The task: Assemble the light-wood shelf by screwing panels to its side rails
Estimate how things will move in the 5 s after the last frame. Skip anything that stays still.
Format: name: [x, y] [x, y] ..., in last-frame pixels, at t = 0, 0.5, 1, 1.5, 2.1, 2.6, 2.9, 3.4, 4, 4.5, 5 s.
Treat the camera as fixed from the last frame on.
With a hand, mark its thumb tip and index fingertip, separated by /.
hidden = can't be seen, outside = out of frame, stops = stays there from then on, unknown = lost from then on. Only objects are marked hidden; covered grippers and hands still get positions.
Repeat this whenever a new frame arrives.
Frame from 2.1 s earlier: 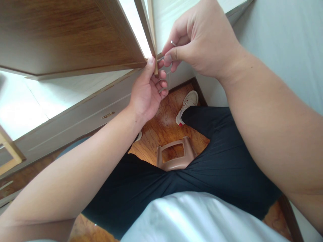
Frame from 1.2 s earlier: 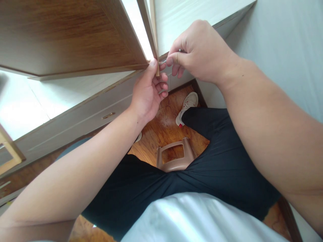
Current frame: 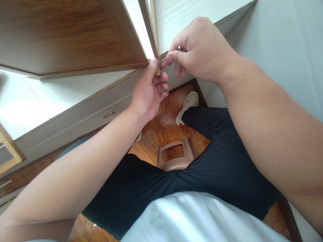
silver hex key: [179, 49] [175, 51] [174, 46] [177, 50] [164, 61] [163, 63] [165, 62] stops
light-wood shelf panel: [72, 34] [78, 33] [79, 32] [72, 33] [72, 32] [70, 33] stops
left hand: [157, 48]/[165, 64] [157, 47]/[165, 66] [157, 47]/[165, 67] [156, 53]/[163, 62] [156, 56]/[162, 60] [155, 57]/[160, 61] [152, 51]/[161, 58] [150, 52]/[157, 56] [151, 52]/[158, 58] [151, 55]/[158, 56] [151, 59]/[157, 58]
right hand: [171, 60]/[172, 73] [165, 61]/[174, 75] [165, 59]/[174, 75] [165, 57]/[171, 77] [165, 63]/[176, 77] [163, 65]/[172, 77] [169, 66]/[172, 71] [176, 64]/[180, 74] [175, 60]/[180, 73] [173, 48]/[177, 71] [173, 54]/[181, 64]

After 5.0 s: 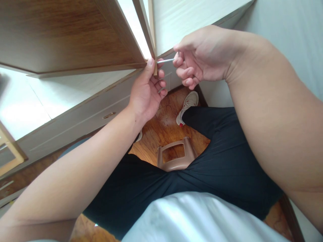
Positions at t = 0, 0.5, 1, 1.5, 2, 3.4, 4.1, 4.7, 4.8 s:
light-wood side rail frame: [143, 24] [143, 24] [143, 23] [142, 22] [142, 23] [140, 22] [138, 16] stops
light-wood shelf panel: [70, 34] [69, 33] [69, 32] [68, 31] [68, 32] [67, 30] [57, 23] stops
left hand: [152, 57]/[158, 56] [151, 49]/[158, 59] [151, 49]/[158, 57] [151, 49]/[158, 58] [148, 47]/[160, 57] [150, 52]/[156, 61] [149, 56]/[155, 62] [147, 57]/[156, 64] [147, 57]/[157, 66]
right hand: [174, 52]/[182, 62] [176, 67]/[184, 64] [174, 59]/[180, 64] [173, 62]/[182, 59] [172, 58]/[179, 63] [166, 64]/[178, 61] [163, 62]/[180, 58] [158, 54]/[178, 65] [158, 57]/[177, 66]

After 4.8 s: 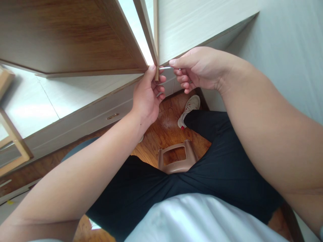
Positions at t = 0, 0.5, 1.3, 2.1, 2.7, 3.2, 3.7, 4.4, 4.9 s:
silver hex key: [168, 68] [168, 68] [168, 68] [168, 62] [170, 67] [170, 63] [169, 31] [185, 10] [171, 56]
light-wood side rail frame: [145, 28] [145, 27] [146, 31] [146, 31] [145, 27] outside hidden outside hidden
light-wood shelf panel: [74, 35] [75, 34] [76, 36] [78, 38] [76, 34] outside outside outside outside
left hand: [152, 64]/[161, 72] [152, 64]/[159, 66] [154, 63]/[161, 70] [153, 60]/[158, 64] [156, 60]/[162, 67] [157, 56]/[162, 66] [150, 58]/[161, 77] [139, 62]/[150, 85] [151, 72]/[155, 88]
right hand: [162, 65]/[180, 72] [161, 64]/[182, 70] [172, 69]/[180, 77] [172, 61]/[171, 63] [177, 61]/[175, 68] [172, 59]/[174, 66] outside/[174, 28] outside [167, 37]/[170, 55]

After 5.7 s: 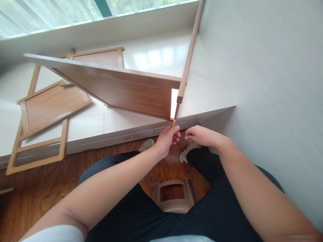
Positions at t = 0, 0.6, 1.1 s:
light-wood side rail frame: [190, 57] [186, 39] [173, 60]
light-wood shelf panel: [124, 89] [112, 89] [105, 95]
left hand: [180, 128]/[178, 132] [168, 120]/[168, 131] [156, 125]/[156, 137]
right hand: [187, 138]/[190, 143] [184, 132]/[187, 138] [182, 128]/[180, 131]

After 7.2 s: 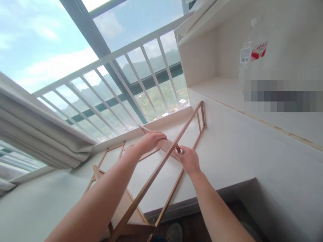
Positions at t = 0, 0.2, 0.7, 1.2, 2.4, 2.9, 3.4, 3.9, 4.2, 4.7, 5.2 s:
light-wood side rail frame: [172, 161] [173, 164] [174, 164] [173, 162] hidden [175, 152] [174, 153] [171, 153] [171, 154] [171, 161] [172, 160]
light-wood shelf panel: [164, 144] [164, 149] [155, 147] [156, 145] hidden [152, 140] [151, 141] [150, 141] [150, 141] [153, 145] [156, 145]
small metal screw: hidden hidden hidden hidden hidden hidden hidden hidden [258, 97] [173, 153] [170, 156]
left hand: [161, 139]/[165, 143] [160, 142]/[165, 147] [165, 152]/[169, 156] [168, 161]/[166, 160] unknown
right hand: [175, 151]/[177, 154] [173, 154]/[178, 160] [170, 160]/[174, 165] [170, 158]/[173, 162] outside outside outside outside [266, 103]/[260, 104] [176, 153]/[176, 156] [173, 155]/[173, 158]

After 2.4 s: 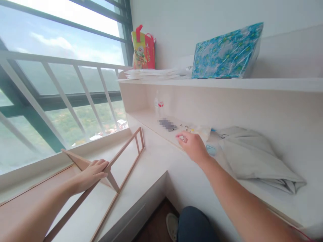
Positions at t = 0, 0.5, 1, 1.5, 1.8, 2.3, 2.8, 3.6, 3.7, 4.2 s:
light-wood side rail frame: hidden [113, 172] [112, 174] [109, 175] [109, 176] [110, 181] stops
light-wood shelf panel: hidden [85, 167] [84, 168] [83, 169] [83, 169] [89, 171] stops
small metal screw: hidden hidden hidden hidden [157, 128] [112, 172] [108, 176] [108, 176] [108, 176] [105, 177]
right hand: [178, 139]/[176, 139] [182, 133]/[185, 131] [182, 134]/[185, 132] [181, 131]/[184, 131] [158, 131]/[158, 131] [115, 171]/[115, 175] [111, 174]/[111, 178] [109, 174]/[108, 179] stops

